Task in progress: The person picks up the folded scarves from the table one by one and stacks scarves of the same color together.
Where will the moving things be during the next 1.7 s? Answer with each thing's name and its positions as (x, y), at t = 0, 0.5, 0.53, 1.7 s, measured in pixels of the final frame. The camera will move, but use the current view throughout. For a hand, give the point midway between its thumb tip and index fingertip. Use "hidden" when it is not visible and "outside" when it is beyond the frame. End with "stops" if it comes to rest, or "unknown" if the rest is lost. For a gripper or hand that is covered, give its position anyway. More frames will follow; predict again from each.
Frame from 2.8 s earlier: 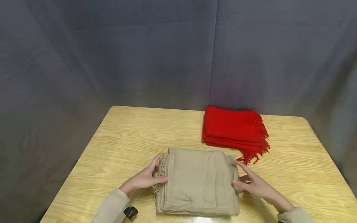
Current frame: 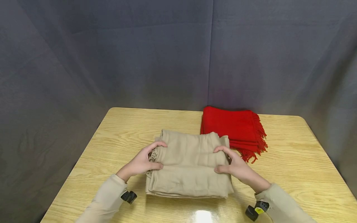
stack of folded beige scarves: (189, 165) (186, 158) (186, 157) (177, 137)
left hand: (167, 154) (164, 147) (164, 147) (158, 128)
right hand: (213, 158) (209, 152) (209, 151) (201, 131)

